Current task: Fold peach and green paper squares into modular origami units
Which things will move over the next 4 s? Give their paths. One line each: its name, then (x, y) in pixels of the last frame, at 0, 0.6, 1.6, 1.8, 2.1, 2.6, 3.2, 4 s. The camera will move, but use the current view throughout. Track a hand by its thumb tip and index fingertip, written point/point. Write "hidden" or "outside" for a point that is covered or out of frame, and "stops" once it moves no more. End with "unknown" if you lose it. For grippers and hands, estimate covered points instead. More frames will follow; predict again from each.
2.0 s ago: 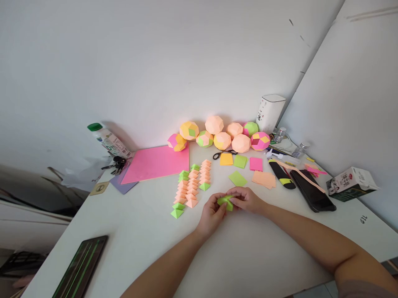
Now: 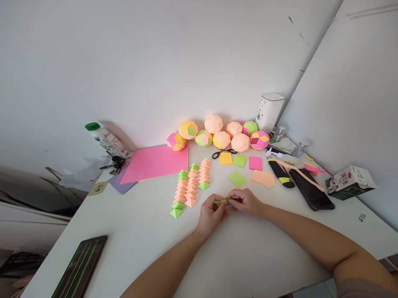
left hand: (228, 200)/(226, 204) (228, 201)/(226, 206) (225, 200)/(221, 207) (225, 200)/(219, 209) (221, 197)/(218, 212) (224, 198)/(226, 208) stops

